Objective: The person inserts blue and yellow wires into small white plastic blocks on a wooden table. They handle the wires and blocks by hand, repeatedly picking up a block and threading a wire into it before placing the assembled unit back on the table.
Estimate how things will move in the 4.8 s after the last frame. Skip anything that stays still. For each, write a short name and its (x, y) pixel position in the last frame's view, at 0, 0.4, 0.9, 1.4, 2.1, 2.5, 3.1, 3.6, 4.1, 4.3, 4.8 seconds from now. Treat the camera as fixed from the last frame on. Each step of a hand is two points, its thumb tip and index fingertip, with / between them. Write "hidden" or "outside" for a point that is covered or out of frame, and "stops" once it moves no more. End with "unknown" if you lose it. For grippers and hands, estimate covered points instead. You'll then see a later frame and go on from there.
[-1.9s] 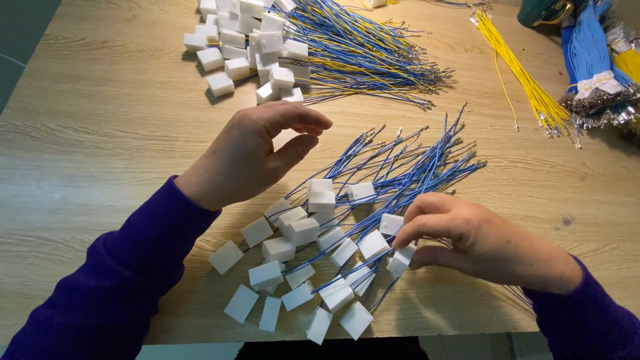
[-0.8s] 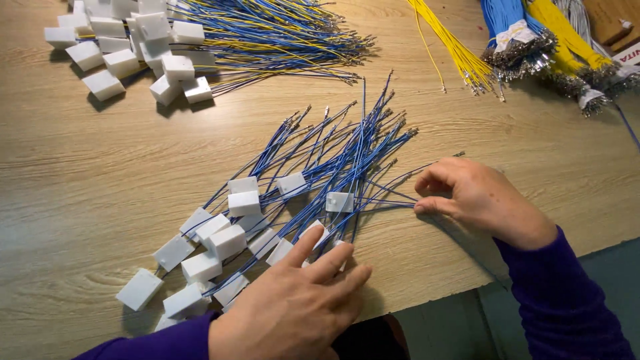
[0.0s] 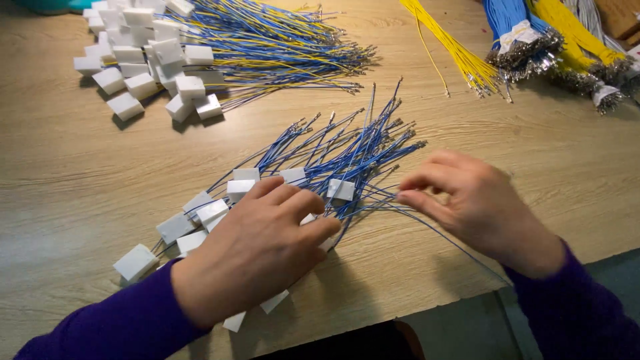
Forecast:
white block with blue wires: (341, 189) (344, 182) (591, 90) (444, 62) (209, 19) (223, 60) (220, 100) (222, 104) (229, 101) (229, 93) (211, 97)
single yellow wire: hidden hidden hidden hidden hidden hidden hidden hidden (423, 38) (310, 40) (256, 69)
left hand: (323, 247)/(326, 235) (318, 242)/(321, 233) (319, 242)/(317, 239) (300, 191)/(300, 145) (321, 172)/(338, 156) (210, 59)/(219, 47) (215, 101)/(226, 91) (219, 108)/(230, 97) (222, 99)/(236, 87) (222, 89)/(232, 78) (204, 71)/(222, 83)
right hand: (399, 201)/(402, 193) (350, 191)/(349, 163) (579, 105)/(622, 73) unknown

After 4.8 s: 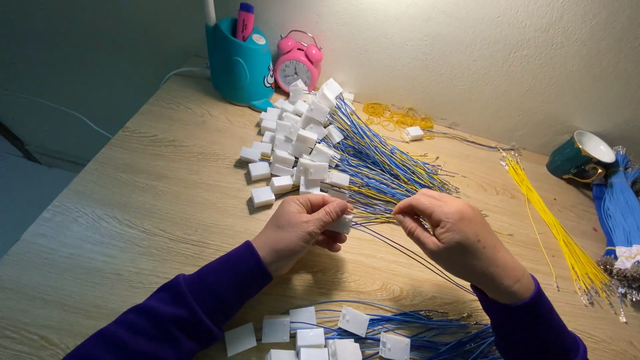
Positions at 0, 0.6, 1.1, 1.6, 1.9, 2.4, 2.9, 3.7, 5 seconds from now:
white block with blue wires: (341, 223) (344, 212) (346, 215) (348, 215) (350, 216) (353, 221) (321, 121) hidden hidden
white block with blue wires: (394, 347) (394, 347) (394, 347) (394, 347) (394, 347) (394, 347) (394, 347) (394, 347) (389, 208)
single yellow wire: (390, 216) (380, 209) (382, 219) (381, 221) (374, 221) (369, 222) (400, 158) hidden hidden
left hand: (346, 202)/(352, 211) (340, 200)/(349, 198) (339, 208)/(352, 200) (340, 207)/(352, 200) (342, 210)/(354, 202) (347, 214)/(357, 207) (324, 123)/(324, 110) (357, 265)/(368, 252) (402, 228)/(404, 206)
right hand: (400, 213)/(393, 215) (386, 209)/(381, 210) (389, 221)/(383, 222) (387, 227)/(382, 227) (381, 224)/(378, 226) (370, 226)/(367, 228) (445, 186)/(438, 182) outside/(403, 334) (510, 333)/(495, 326)

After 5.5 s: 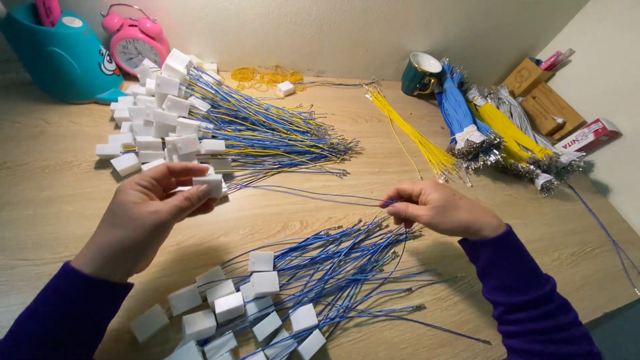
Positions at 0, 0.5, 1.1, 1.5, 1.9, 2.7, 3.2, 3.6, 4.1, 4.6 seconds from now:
white block with blue wires: (209, 186) (217, 191) (219, 205) (219, 210) (220, 205) (219, 205) (219, 187) (216, 187) (215, 186) (220, 189)
single yellow wire: hidden hidden hidden hidden (405, 98) (402, 96) (260, 150) (239, 171) (240, 174) (235, 179)
left hand: (205, 191)/(209, 173) (217, 202)/(217, 182) (213, 210)/(220, 194) (213, 214)/(221, 199) (215, 209)/(223, 193) (214, 209)/(223, 193) (208, 190)/(215, 171) (206, 190)/(214, 174) (206, 188)/(214, 172) (211, 189)/(220, 175)
right hand: (390, 210)/(382, 211) (389, 199)/(385, 165) (388, 97)/(390, 102) (388, 98)/(393, 104) (406, 98)/(405, 101) (403, 93)/(403, 102) (271, 147)/(268, 149) (246, 169)/(248, 173) (247, 172)/(252, 177) (239, 176)/(243, 185)

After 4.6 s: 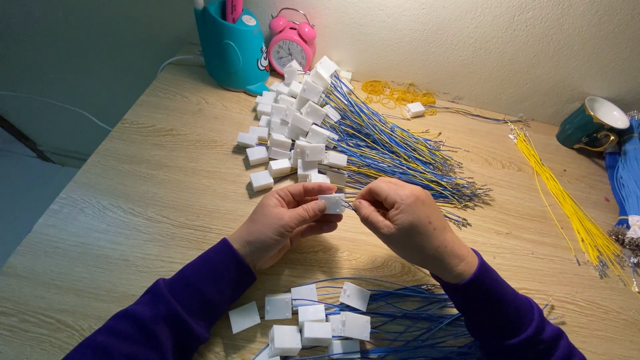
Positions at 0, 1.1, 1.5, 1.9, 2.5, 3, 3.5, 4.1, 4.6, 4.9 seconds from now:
single yellow wire: (353, 201) (354, 201) (351, 203) (350, 205) (349, 208) (349, 208) (350, 205) (364, 220) (344, 210) (343, 210)
left hand: (326, 203)/(336, 190) (325, 203)/(335, 187) (323, 204)/(332, 188) (325, 207)/(332, 192) (325, 207)/(333, 194) (325, 208)/(332, 195) (323, 205)/(334, 192) (331, 203)/(337, 206) (339, 210)/(343, 207) (340, 211)/(342, 210)
right hand: (358, 200)/(359, 210) (359, 200)/(360, 209) (358, 199)/(359, 204) (355, 203)/(357, 209) (352, 208)/(354, 214) (352, 208)/(356, 217) (357, 207)/(360, 213) (349, 216)/(352, 214) (349, 210)/(345, 217) (348, 214)/(343, 220)

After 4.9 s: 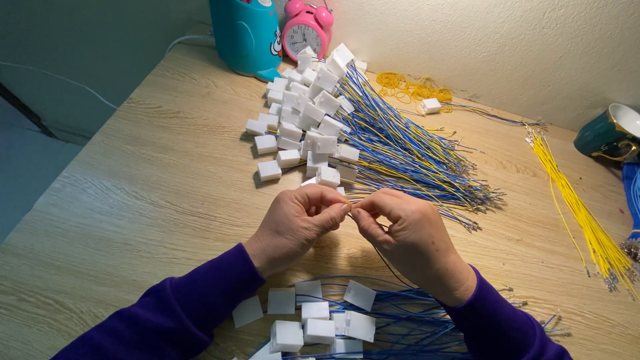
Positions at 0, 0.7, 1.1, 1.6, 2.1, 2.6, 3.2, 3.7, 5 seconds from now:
white block with blue wires: (341, 211) (338, 210) (337, 209) (340, 199) (338, 194) (339, 195) (344, 201) (319, 154) hidden
white block with blue wires: (360, 326) (360, 326) (360, 326) (360, 326) (360, 326) (360, 326) (360, 326) (360, 326) (407, 340)
single yellow wire: (353, 206) (350, 208) (361, 214) (371, 195) (373, 198) (371, 200) (366, 204) (373, 185) hidden
left hand: (350, 207)/(352, 206) (348, 211)/(350, 210) (344, 202)/(344, 199) (337, 194)/(346, 188) (332, 196)/(347, 175) (331, 196)/(346, 177) (338, 202)/(351, 186) (315, 156)/(321, 134) (351, 232)/(366, 219)
right hand: (359, 211)/(353, 217) (353, 214)/(350, 213) (358, 217)/(357, 201) (376, 192)/(371, 193) (380, 204)/(377, 203) (381, 204)/(376, 206) (370, 207)/(367, 212) (402, 203)/(388, 210) outside/(414, 332)

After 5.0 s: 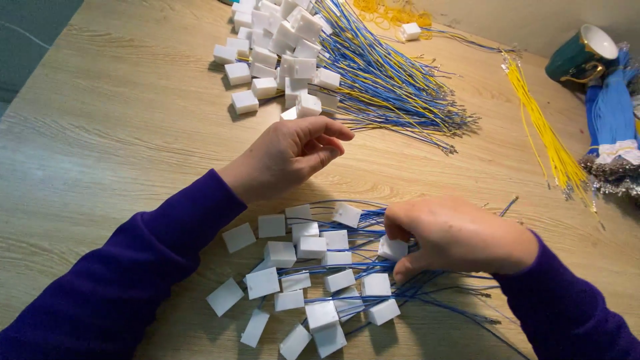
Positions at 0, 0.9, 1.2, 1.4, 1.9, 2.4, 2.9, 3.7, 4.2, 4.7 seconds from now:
white block with blue wires: (393, 247) (366, 146) (329, 116) (333, 124) (327, 127) stops
left hand: (337, 153)/(351, 139) (363, 157)/(369, 134) (328, 124)/(335, 105) (330, 131)/(336, 114) (315, 128)/(325, 119) (315, 132)/(325, 123) stops
right hand: (397, 278)/(398, 243) (406, 175)/(388, 167) (496, 217)/(476, 230) (513, 203)/(498, 219) (551, 93)/(547, 100) (531, 100)/(539, 105) (534, 100)/(536, 105) (532, 103)/(535, 111) (547, 102)/(539, 114) (536, 99)/(532, 103)

